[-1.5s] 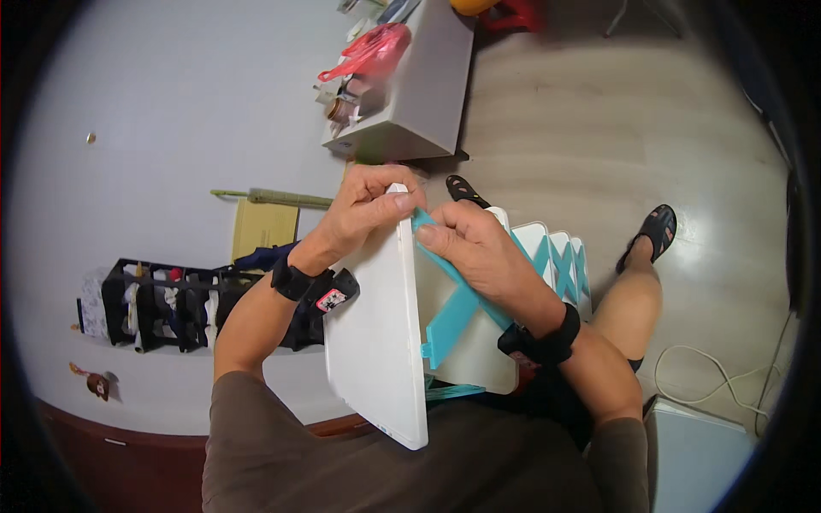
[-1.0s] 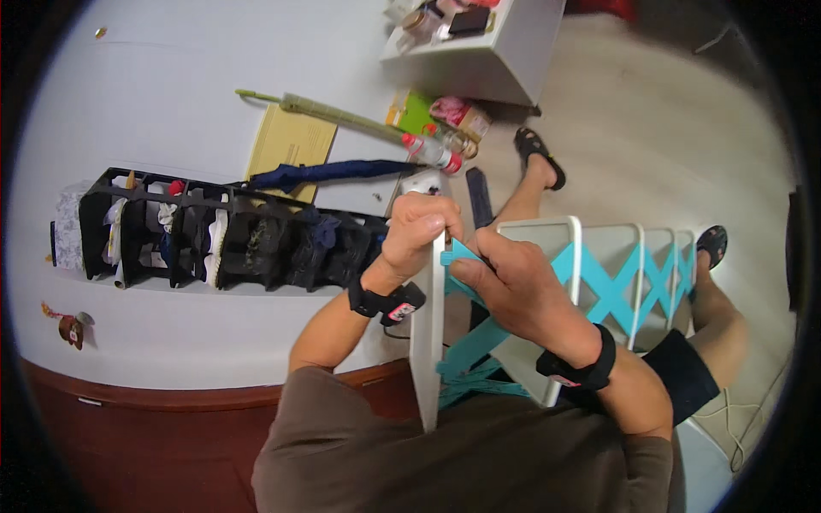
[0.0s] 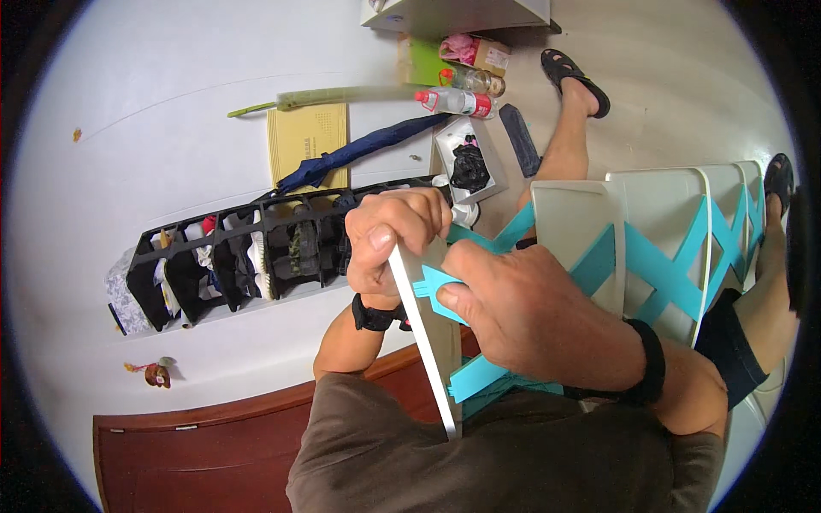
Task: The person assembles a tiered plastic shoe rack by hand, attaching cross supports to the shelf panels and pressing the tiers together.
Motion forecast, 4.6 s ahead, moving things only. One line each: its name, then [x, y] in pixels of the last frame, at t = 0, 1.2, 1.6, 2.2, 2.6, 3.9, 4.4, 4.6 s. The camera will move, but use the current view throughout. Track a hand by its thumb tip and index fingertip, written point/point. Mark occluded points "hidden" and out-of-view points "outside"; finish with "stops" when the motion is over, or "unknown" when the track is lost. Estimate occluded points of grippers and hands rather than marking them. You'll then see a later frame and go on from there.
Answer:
white tiered shoe rack with teal cross supports: [600, 285] [599, 279] [597, 287] [596, 300] [597, 319] [600, 311] [595, 294] [597, 294]
left hand: [381, 237]/[414, 252] [387, 239]/[418, 252] [401, 234]/[427, 242] [419, 214]/[454, 216] [410, 343]/[411, 238] [464, 416]/[429, 313] [444, 417]/[418, 307] [450, 420]/[417, 307]
right hand: [451, 294]/[471, 285] [448, 297]/[470, 288] [452, 294]/[472, 290] [463, 282]/[476, 271] [510, 384]/[480, 355] [492, 369]/[494, 356] stops

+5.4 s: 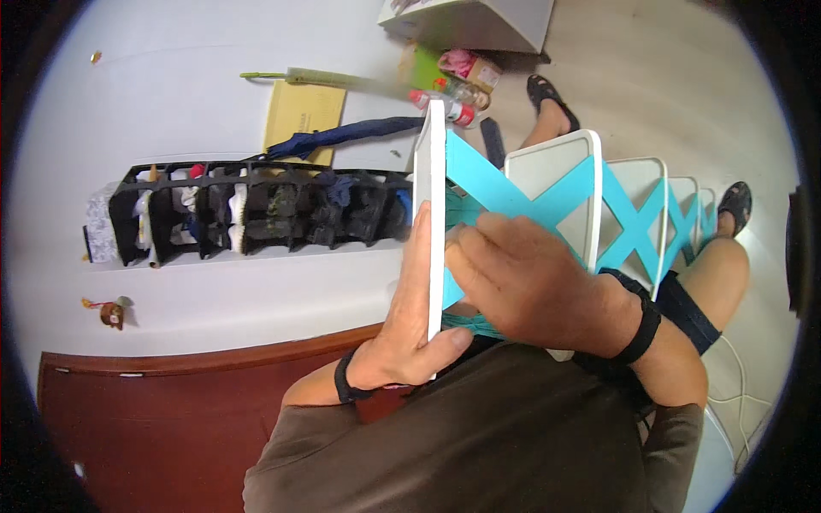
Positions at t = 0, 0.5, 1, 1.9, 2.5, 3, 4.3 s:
white tiered shoe rack with teal cross supports: [564, 228] [542, 227] [463, 240] [545, 148] [536, 152] [589, 119] outside
left hand: [457, 328]/[429, 216] [428, 206]/[449, 196] [538, 229]/[554, 195] [620, 181]/[604, 142] [625, 161]/[594, 119] [545, 191]/[538, 152] outside
right hand: [483, 286]/[471, 262] [605, 282]/[626, 214] [736, 300]/[751, 274] unknown

